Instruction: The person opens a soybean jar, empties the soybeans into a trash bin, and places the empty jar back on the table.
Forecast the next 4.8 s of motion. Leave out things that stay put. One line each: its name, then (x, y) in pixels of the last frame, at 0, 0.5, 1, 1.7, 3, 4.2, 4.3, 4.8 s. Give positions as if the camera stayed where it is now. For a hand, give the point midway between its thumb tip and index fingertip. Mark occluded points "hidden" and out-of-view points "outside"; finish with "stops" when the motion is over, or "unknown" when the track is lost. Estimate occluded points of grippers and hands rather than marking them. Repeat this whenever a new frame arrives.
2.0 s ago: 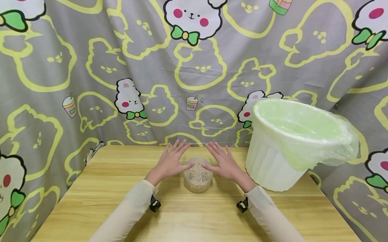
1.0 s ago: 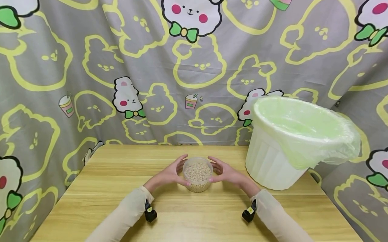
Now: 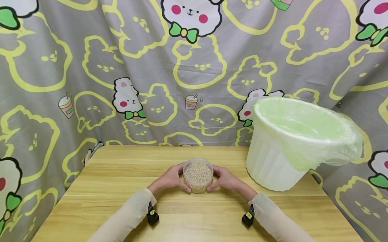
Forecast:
clear plastic soybean jar: (198, 176) (199, 168) (204, 145) (202, 138) (204, 142) (204, 146) (203, 144) (200, 145)
round translucent jar lid: (198, 171) (200, 163) (205, 139) (203, 132) (206, 137) (208, 142) (208, 139) (205, 140)
left hand: (193, 178) (193, 167) (196, 144) (199, 138) (203, 144) (205, 148) (204, 145) (202, 146)
right hand: (206, 178) (207, 171) (212, 149) (210, 141) (208, 138) (208, 142) (209, 139) (205, 139)

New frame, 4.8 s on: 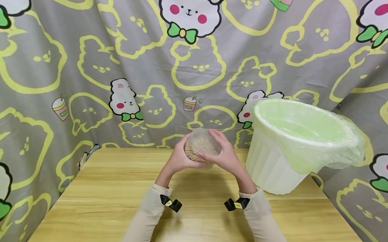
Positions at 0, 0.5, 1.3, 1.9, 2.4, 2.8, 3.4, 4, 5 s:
clear plastic soybean jar: (199, 148) (196, 149) (177, 138) (174, 137) (172, 136) (172, 136) (171, 135) (176, 137) (216, 112)
round translucent jar lid: (204, 143) (210, 140) (218, 158) (215, 173) (212, 178) stops
left hand: (202, 149) (197, 147) (174, 136) (171, 135) (169, 135) (169, 134) (169, 135) (173, 135) (214, 108)
right hand: (204, 142) (207, 140) (216, 158) (213, 173) (210, 179) (209, 179) (209, 174) (255, 124) (271, 131)

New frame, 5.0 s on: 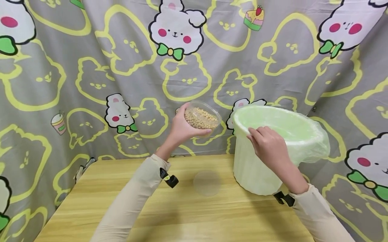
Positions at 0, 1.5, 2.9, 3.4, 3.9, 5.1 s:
clear plastic soybean jar: (202, 118) (228, 107) (231, 105) (232, 105) (233, 105) (238, 104)
left hand: (200, 115) (230, 104) (233, 103) (235, 104) (236, 104) (239, 103)

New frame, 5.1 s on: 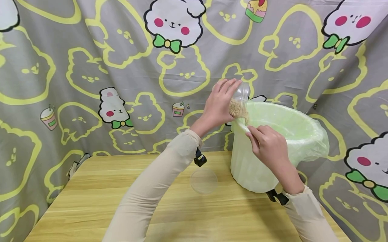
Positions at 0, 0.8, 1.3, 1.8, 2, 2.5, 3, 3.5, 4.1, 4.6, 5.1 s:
clear plastic soybean jar: (238, 100) (241, 100) (244, 101) (249, 101) (250, 102) (253, 103) (255, 105) (253, 102) (254, 101) (255, 98) (235, 98)
left hand: (239, 100) (239, 98) (239, 97) (244, 95) (246, 95) (250, 95) (252, 97) (249, 96) (251, 97) (251, 95) (234, 96)

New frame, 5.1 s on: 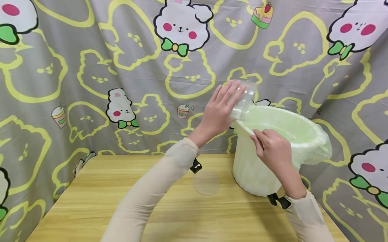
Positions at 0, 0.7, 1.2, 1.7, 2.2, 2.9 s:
clear plastic soybean jar: (241, 100) (197, 116) (175, 137) (169, 156) (171, 165) (172, 170)
left hand: (239, 99) (195, 117) (173, 138) (166, 155) (167, 163) (168, 170)

